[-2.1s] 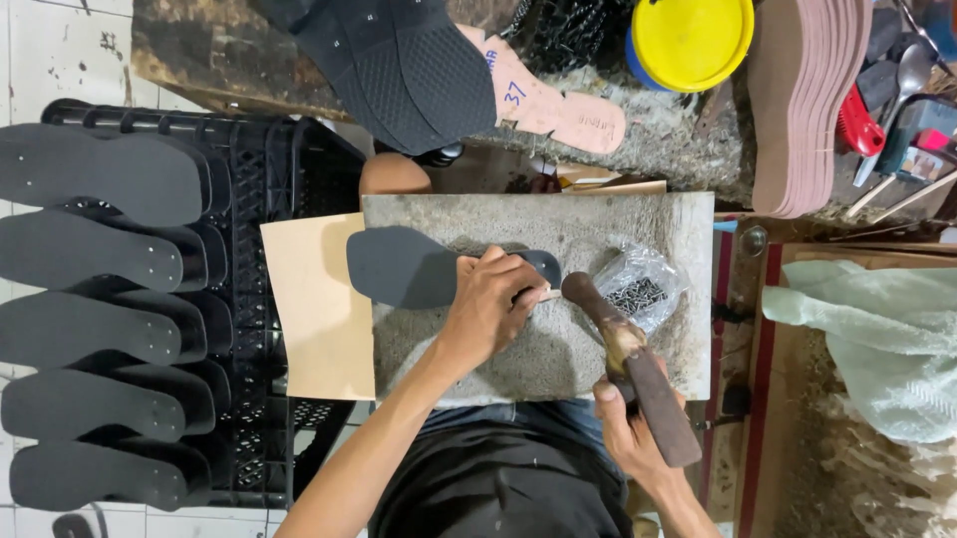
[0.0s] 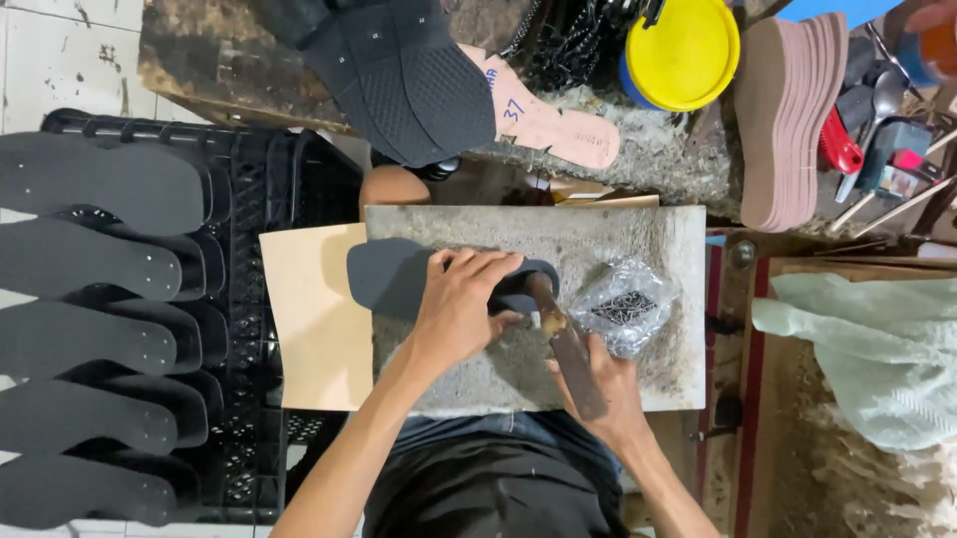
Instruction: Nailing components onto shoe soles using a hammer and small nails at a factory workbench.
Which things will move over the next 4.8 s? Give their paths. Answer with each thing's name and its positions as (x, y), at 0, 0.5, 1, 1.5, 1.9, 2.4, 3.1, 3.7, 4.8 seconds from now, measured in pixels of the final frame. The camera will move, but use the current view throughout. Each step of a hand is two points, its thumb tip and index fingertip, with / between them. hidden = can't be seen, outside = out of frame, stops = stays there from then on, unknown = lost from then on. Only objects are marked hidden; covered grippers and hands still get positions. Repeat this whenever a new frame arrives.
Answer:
hammer with dark handle: (561, 336) (528, 393) (528, 393) (528, 393) (528, 393) (528, 393) (528, 393) (555, 381) (588, 317)
left hand: (513, 305)/(519, 255) (496, 298)/(538, 282) (485, 308)/(505, 319) (519, 321)/(518, 275) (566, 364)/(566, 351) (546, 353)/(545, 343) (522, 290)/(515, 291) (516, 271)/(513, 273) (509, 278)/(505, 272)
right hand: (558, 363)/(581, 327) (590, 346)/(586, 348) (623, 311)/(615, 305) (636, 309)/(646, 295) (568, 343)/(572, 309) (551, 334)/(545, 311) (531, 367)/(533, 349) (559, 411)/(556, 385) (570, 351)/(576, 334)

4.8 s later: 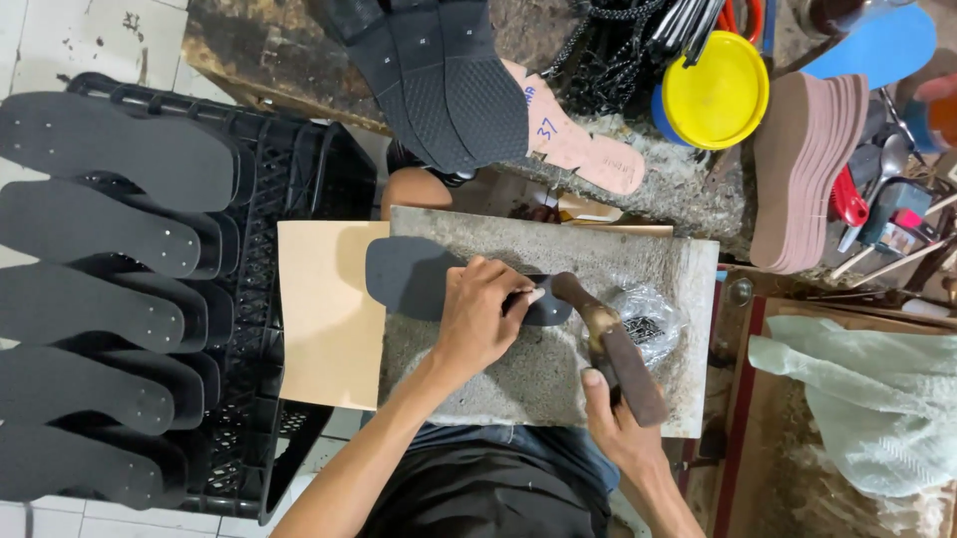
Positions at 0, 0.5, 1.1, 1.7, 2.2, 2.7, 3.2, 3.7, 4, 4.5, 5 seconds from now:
hammer with dark handle: (607, 344) (610, 379) (662, 409) (515, 416) (516, 419) (516, 419) (516, 419) (516, 419) (516, 419) (546, 408) (601, 356)
small whitish nail-holding stick: (534, 296) hidden hidden hidden hidden (544, 338) hidden hidden hidden (539, 301) (536, 305)
left hand: (533, 297)/(528, 291) (497, 329)/(502, 278) (500, 324)/(506, 274) (482, 295)/(505, 299) (494, 312)/(526, 285) (542, 337)/(552, 320) (567, 379)/(580, 362) (563, 376)/(560, 366) (532, 331)/(531, 321) (536, 300)/(533, 299) (526, 296)/(532, 304)
right hand: (587, 375)/(590, 359) (620, 380)/(599, 377) (618, 407)/(608, 418) (530, 427)/(549, 410) (621, 339)/(623, 335) (644, 337)/(643, 326) (573, 370)/(583, 337) (566, 357)/(566, 344) (542, 389)/(544, 368) (547, 430)/(555, 407) (586, 392)/(595, 358)

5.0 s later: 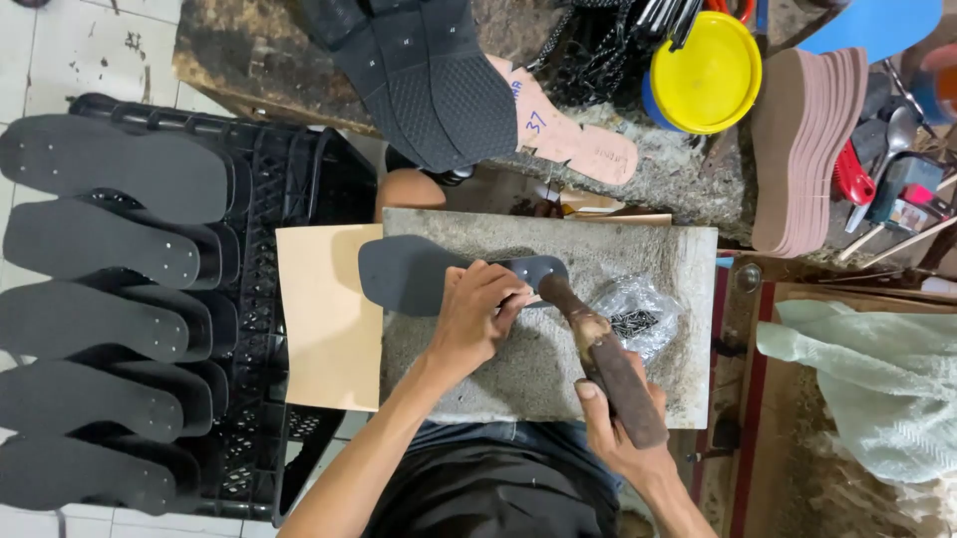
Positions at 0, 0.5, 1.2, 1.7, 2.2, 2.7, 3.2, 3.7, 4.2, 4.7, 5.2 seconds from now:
hammer with dark handle: (598, 348) (592, 339) (693, 394) (699, 415) (559, 331) (508, 398) (482, 394) stops
black heeled shoe sole: (461, 279) (460, 281) (459, 278) (458, 276) (457, 282) (417, 297) (397, 368) (161, 321) (92, 262) (111, 252) (101, 252)
left hand: (521, 291)/(527, 298) (520, 292)/(527, 298) (505, 315)/(501, 260) (496, 308)/(499, 262) (492, 309)/(495, 263) (458, 317)/(477, 287) (399, 366)/(380, 313) (131, 310)/(103, 323) (90, 265)/(63, 268) (91, 262)/(63, 267) (336, 231)/(325, 215)
right hand: (582, 385)/(592, 351) (577, 382)/(587, 358) (650, 421)/(636, 381) (639, 415)/(618, 408) (550, 366)/(561, 349) (514, 414)/(532, 381) (416, 290)/(416, 260) (239, 349)/(240, 302) (156, 286)/(166, 247) (209, 251)/(200, 224) (418, 131)/(464, 67)

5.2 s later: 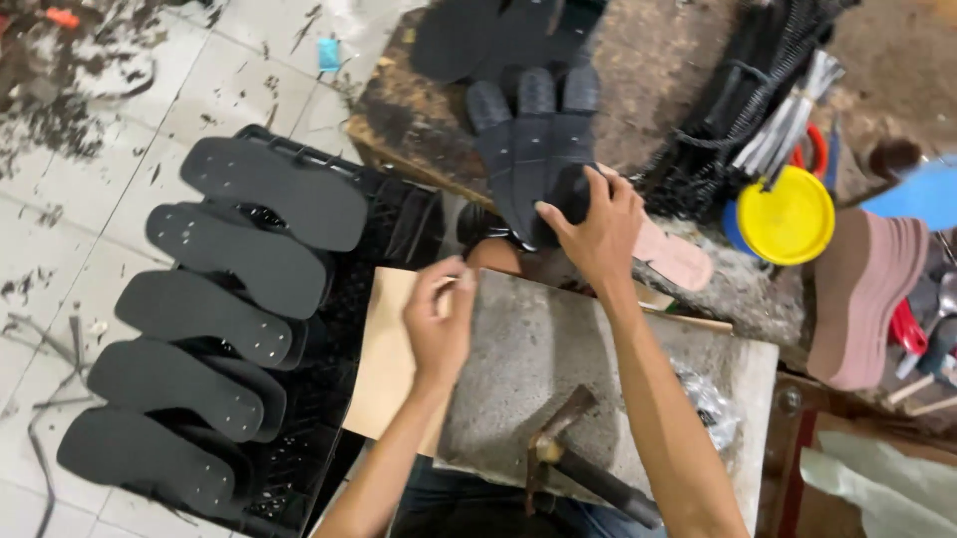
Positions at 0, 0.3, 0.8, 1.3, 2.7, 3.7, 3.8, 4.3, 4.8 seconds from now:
hammer with dark handle: (573, 465) (573, 465) hidden hidden (632, 477) (670, 477) stops
black heeled shoe sole: (573, 149) (597, 201) (592, 431) (603, 491) (538, 371) (536, 347) stops
left hand: (464, 280)/(460, 266) (564, 272)/(560, 257) (626, 381)/(615, 365) (641, 432)/(621, 414) (587, 394)/(601, 368) (616, 399)/(626, 368) (614, 399)/(627, 369) (612, 401)/(622, 370) (686, 418)/(673, 395)
right hand: (541, 211)/(591, 170) (565, 267)/(634, 224) (661, 432)/(662, 383) (649, 437)/(655, 378) (585, 490)/(592, 457) (689, 416)/(690, 418) (695, 414)/(696, 417) (694, 414)/(696, 417) (681, 456)/(705, 438)

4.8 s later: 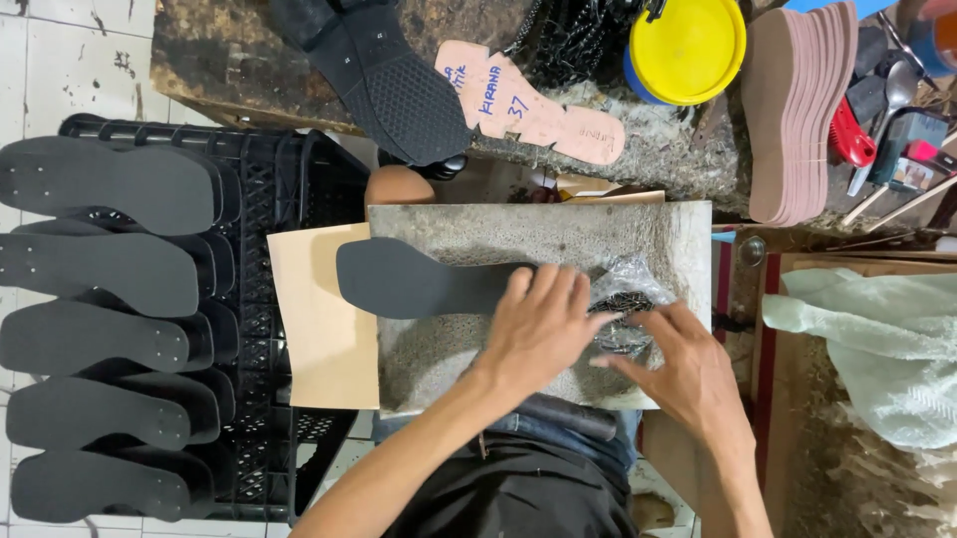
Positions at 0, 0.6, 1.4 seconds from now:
clear plastic bag of nails: (628, 303) (660, 291) (641, 298)
small whitish nail-holding stick: (612, 317) (580, 317) (537, 317)
left hand: (601, 312)/(585, 292) (642, 272)/(636, 293) (532, 313)/(523, 289)
right hand: (605, 352)/(630, 326) (665, 323)/(671, 320) (656, 309)/(661, 302)

